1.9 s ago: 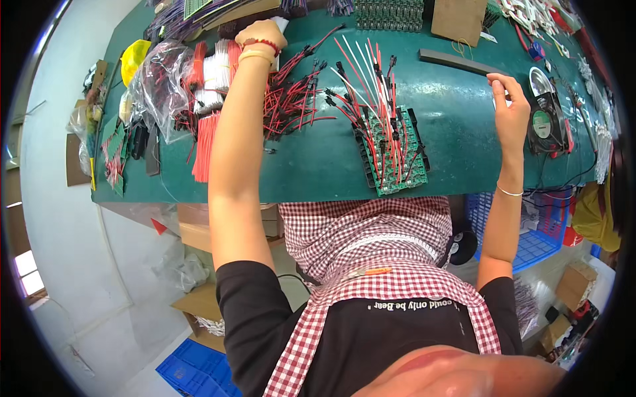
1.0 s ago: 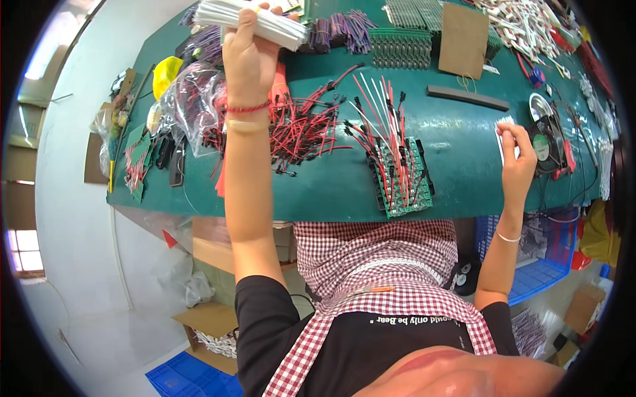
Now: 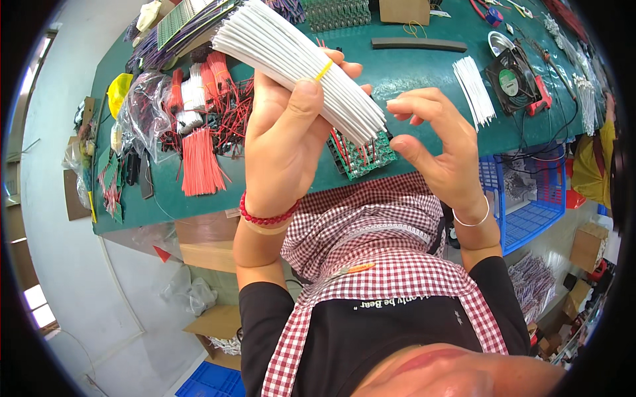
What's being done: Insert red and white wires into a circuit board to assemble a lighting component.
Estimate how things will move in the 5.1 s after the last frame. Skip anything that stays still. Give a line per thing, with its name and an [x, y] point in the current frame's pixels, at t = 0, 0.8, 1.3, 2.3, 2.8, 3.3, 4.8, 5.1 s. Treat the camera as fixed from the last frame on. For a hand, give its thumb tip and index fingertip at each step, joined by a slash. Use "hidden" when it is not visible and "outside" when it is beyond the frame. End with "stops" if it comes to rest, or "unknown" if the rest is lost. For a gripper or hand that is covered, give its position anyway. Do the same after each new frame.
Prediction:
large bundle of white wires: [300, 71] [461, 116] [451, 113] [456, 94] [453, 100] stops
yellow rubber band: [324, 70] [460, 137] [467, 162] hidden hidden hidden hidden hidden
left hand: [308, 77]/[304, 36] [464, 128]/[458, 94] [450, 93]/[453, 99] [450, 89]/[433, 73] [404, 27]/[389, 25] [390, 32]/[387, 31] [432, 219]/[438, 216] [405, 230]/[413, 222]
right hand: [390, 138]/[392, 106] [464, 138]/[473, 140] [479, 174]/[482, 168] [418, 3]/[422, 3] [413, 8]/[418, 5] [412, 5]/[418, 6] [426, 156]/[425, 157] [466, 105]/[462, 99]

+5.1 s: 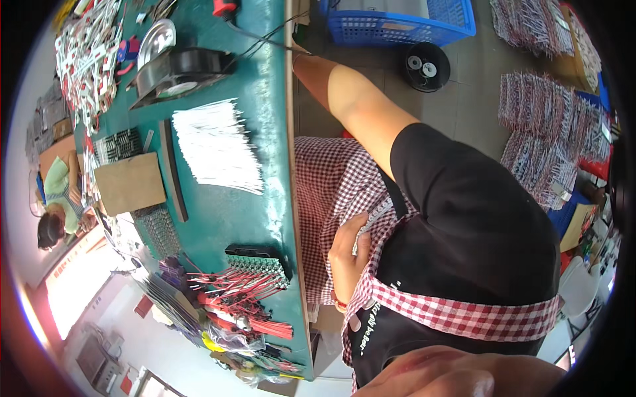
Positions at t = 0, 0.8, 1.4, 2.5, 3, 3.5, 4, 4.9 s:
small bunch of red wires: hidden hidden [255, 308] [240, 345] [197, 257] [206, 245] stops
small bunch of white wires: hidden hidden hidden [197, 151] [194, 212] [204, 217] [210, 219] [212, 227]
left hand: [372, 228]/[372, 211] [260, 304]/[260, 304] [256, 307]/[262, 309] [236, 338]/[236, 332] [199, 255]/[195, 254] [212, 248]/[206, 246] stops
right hand: [284, 9]/[278, 11] [260, 116]/[274, 98] [243, 72]/[254, 55] [204, 165]/[203, 157] [197, 223]/[200, 215] [209, 226]/[209, 220] [217, 227]/[214, 222] [219, 237]/[219, 228]

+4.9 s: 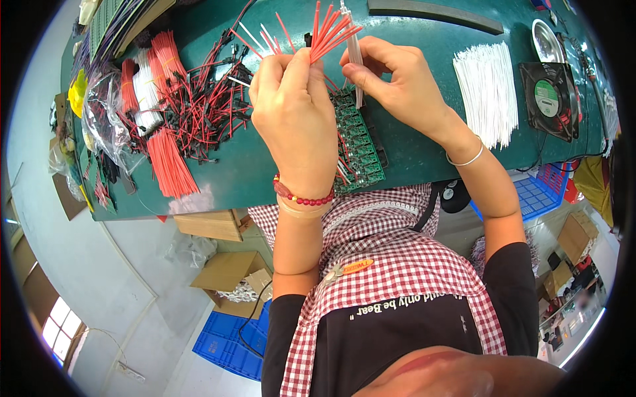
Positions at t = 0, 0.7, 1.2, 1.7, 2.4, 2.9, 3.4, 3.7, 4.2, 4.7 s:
small bunch of red wires: [313, 57] [314, 59] [317, 61] [321, 67] [323, 68] [327, 70] stops
small bunch of white wires: [355, 54] [353, 56] [370, 53] [371, 64] [359, 71] [378, 68] [389, 75] [390, 78] [384, 80] [384, 81]
left hand: [316, 67]/[308, 54] [317, 68]/[309, 57] [319, 70]/[313, 62] [325, 75]/[318, 68] [325, 78]/[319, 69] [327, 78]/[321, 70] stops
right hand: [345, 69]/[352, 64] [342, 71]/[347, 63] [358, 66]/[365, 64] [355, 76]/[364, 70] [347, 86]/[351, 71] [367, 85]/[367, 76] [376, 87]/[380, 85] [375, 90]/[379, 89] [370, 92]/[376, 90] [370, 95]/[377, 88]

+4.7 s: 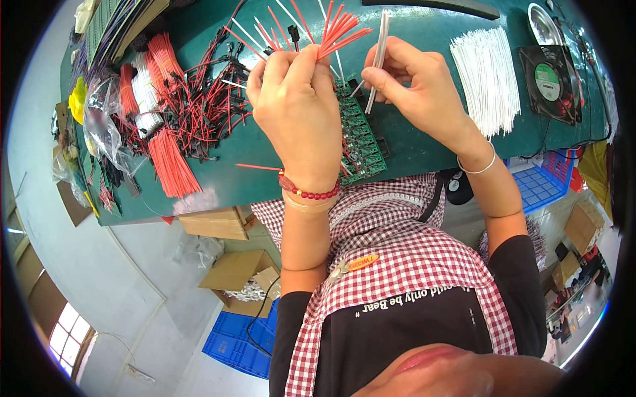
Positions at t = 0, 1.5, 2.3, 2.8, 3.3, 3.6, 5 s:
small bunch of red wires: [321, 52] [316, 56] [316, 55] [316, 54] [282, 42] [265, 57] [318, 62]
small bunch of white wires: [380, 60] [380, 60] [378, 60] [374, 61] [358, 61] [370, 57] [382, 68]
left hand: [321, 62]/[318, 54] [319, 66]/[315, 62] [317, 66]/[312, 60] [319, 65]/[314, 59] [309, 46]/[302, 34] [303, 56]/[288, 41] [320, 71]/[313, 65]
right hand: [366, 74]/[373, 68] [365, 75]/[373, 70] [365, 76]/[375, 68] [362, 77]/[372, 68] [349, 78]/[351, 57] [362, 73]/[365, 66] [366, 74]/[377, 71]

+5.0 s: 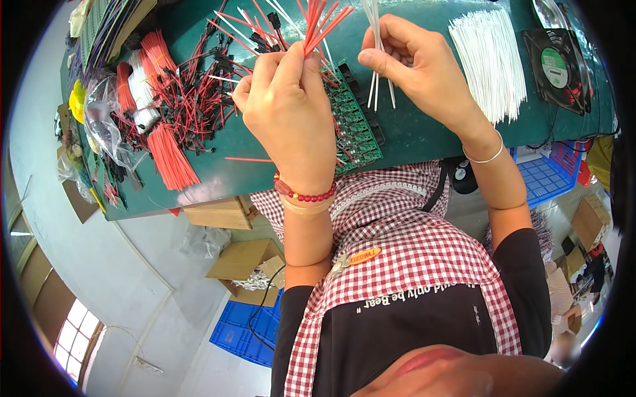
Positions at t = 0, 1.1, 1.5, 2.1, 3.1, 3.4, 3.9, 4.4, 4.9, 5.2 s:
small bunch of white wires: [379, 50] [378, 50] [376, 49] [370, 49] [372, 50] [372, 49] [371, 48] [371, 48] [368, 47] [361, 45]
right hand: [362, 57]/[374, 54] [362, 59]/[375, 57] [360, 60]/[379, 57] [354, 62]/[371, 58] [354, 60]/[369, 56] [355, 60]/[368, 56] [354, 60]/[369, 56] [355, 60]/[370, 58] [352, 59]/[368, 55] [347, 60]/[362, 51]

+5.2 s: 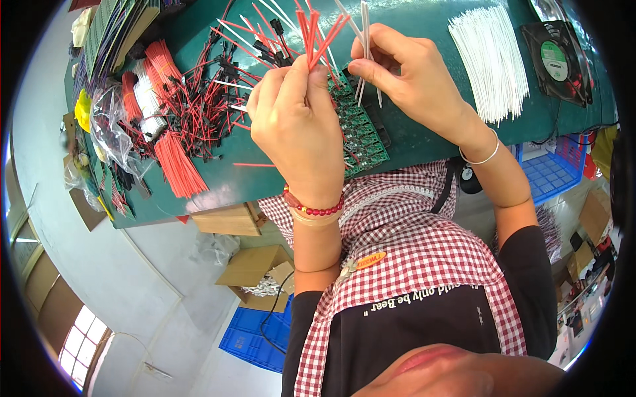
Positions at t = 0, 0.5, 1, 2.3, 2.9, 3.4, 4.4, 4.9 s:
small bunch of red wires: [312, 62] [319, 62] [315, 63] [323, 67] [323, 68] [324, 70] [334, 77] [331, 78]
small bunch of white wires: [365, 52] [366, 54] [353, 62] [381, 71] [370, 81] [377, 68] [369, 78] [371, 81]
left hand: [318, 69]/[308, 60] [325, 69]/[315, 60] [323, 72]/[312, 63] [322, 78]/[314, 65] [325, 75]/[315, 66] [327, 76]/[317, 68] [333, 81]/[325, 74] [330, 85]/[321, 76]
right hand: [352, 67]/[366, 57] [352, 67]/[365, 56] [344, 81]/[344, 59] [363, 85]/[379, 75] [352, 98]/[367, 82] [361, 91]/[359, 46] [356, 89]/[353, 65] [358, 90]/[367, 82]

